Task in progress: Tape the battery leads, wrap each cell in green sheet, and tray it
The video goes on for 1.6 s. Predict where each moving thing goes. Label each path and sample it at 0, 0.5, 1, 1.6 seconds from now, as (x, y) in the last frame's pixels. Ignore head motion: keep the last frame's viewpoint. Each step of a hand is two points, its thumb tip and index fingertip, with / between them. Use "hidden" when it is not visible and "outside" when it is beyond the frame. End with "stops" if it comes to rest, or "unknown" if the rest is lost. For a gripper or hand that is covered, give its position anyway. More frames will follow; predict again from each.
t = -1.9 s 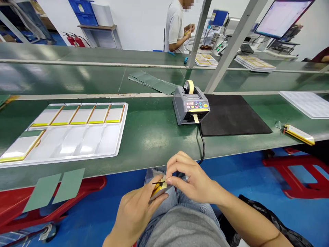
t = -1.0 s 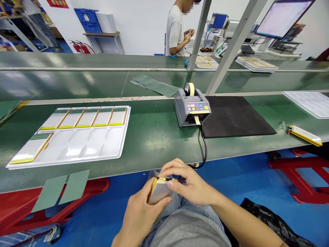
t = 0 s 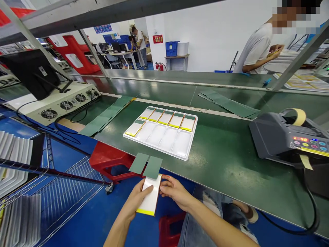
silver pouch battery with yellow edges: (149, 196) (144, 189) (144, 190) (159, 215)
small green sheet: (153, 167) (153, 167) (153, 167) (170, 197)
left hand: (157, 185)/(155, 180) (152, 178)/(151, 178) (151, 172)/(149, 183) (161, 203)/(161, 180)
right hand: (160, 189)/(159, 179) (155, 181)/(156, 173) (153, 172)/(157, 176) (178, 181)/(182, 180)

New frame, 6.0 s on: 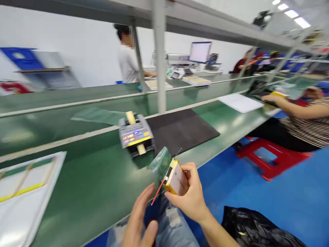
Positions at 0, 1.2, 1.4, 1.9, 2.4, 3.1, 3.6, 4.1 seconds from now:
silver pouch battery with yellow edges and green flap: (176, 178) outside outside outside outside outside outside outside
piece of cream tape: (141, 150) (130, 158) (103, 206) (74, 230) hidden outside outside outside
right hand: (169, 190)/(181, 172) (139, 153)/(142, 161) (119, 196)/(118, 204) (99, 231)/(110, 219) outside outside/(115, 241) outside/(123, 243) outside/(102, 233)

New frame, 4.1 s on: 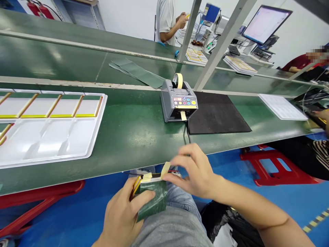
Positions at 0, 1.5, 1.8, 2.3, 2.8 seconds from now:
piece of cream tape: (166, 169) (166, 183) (166, 182) (164, 181) hidden
left hand: (140, 198)/(153, 196) (144, 200)/(149, 194) (146, 198)/(151, 195) (143, 200)/(154, 196) (147, 199)/(122, 182)
right hand: (166, 176)/(169, 161) (171, 181)/(171, 183) (169, 182)/(169, 187) (170, 182)/(165, 170) (168, 174)/(170, 179)

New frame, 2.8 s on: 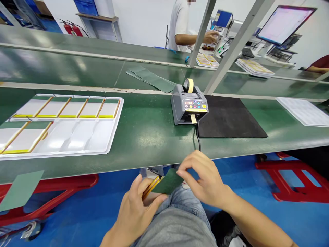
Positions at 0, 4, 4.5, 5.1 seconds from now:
silver pouch battery with yellow edges and green flap: (158, 189) hidden (43, 144) (43, 144)
long green sheet strip with white backing: (152, 79) hidden (129, 156) (101, 180)
left hand: (158, 194)/(140, 174) (144, 89)/(141, 88) unknown

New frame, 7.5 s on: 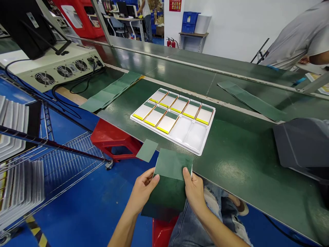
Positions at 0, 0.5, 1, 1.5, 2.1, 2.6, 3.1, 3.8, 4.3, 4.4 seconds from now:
long green sheet strip with white backing: (169, 185) (162, 189) (157, 191) (153, 222) (179, 222) (195, 211) (194, 208) (190, 222) outside outside
left hand: (162, 173)/(163, 172) (158, 163)/(158, 173) (152, 179)/(155, 191) (145, 214)/(147, 227) (177, 200)/(177, 197) (195, 194)/(195, 196) (190, 186)/(186, 197) (182, 230)/(179, 239) unknown
right hand: (184, 168)/(182, 182) (177, 174)/(182, 192) (169, 176)/(170, 157) (163, 214)/(164, 193) (191, 206)/(187, 197) (211, 186)/(213, 203) (218, 188)/(219, 200) (222, 204)/(222, 200) (206, 225)/(200, 221) (207, 227)/(200, 223)

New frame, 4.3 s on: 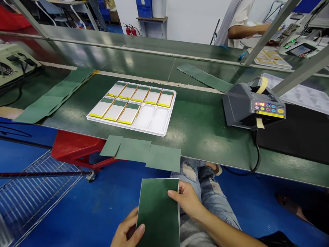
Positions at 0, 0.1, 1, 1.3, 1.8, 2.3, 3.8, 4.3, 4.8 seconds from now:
long green sheet strip with white backing: (159, 213) (161, 214) (198, 183) (200, 183) (205, 201) (203, 214) (205, 218) (209, 225) (245, 214)
green sheet rectangle: hidden hidden hidden hidden hidden (202, 194) (202, 192) (210, 206) (238, 172)
right hand: (168, 192)/(166, 191) (169, 193)/(167, 193) (205, 172)/(199, 177) (216, 173)/(217, 165) (226, 179)/(223, 175) (210, 199)/(202, 193) (212, 199)/(209, 208) (221, 220)/(223, 236) (250, 177)/(249, 190)

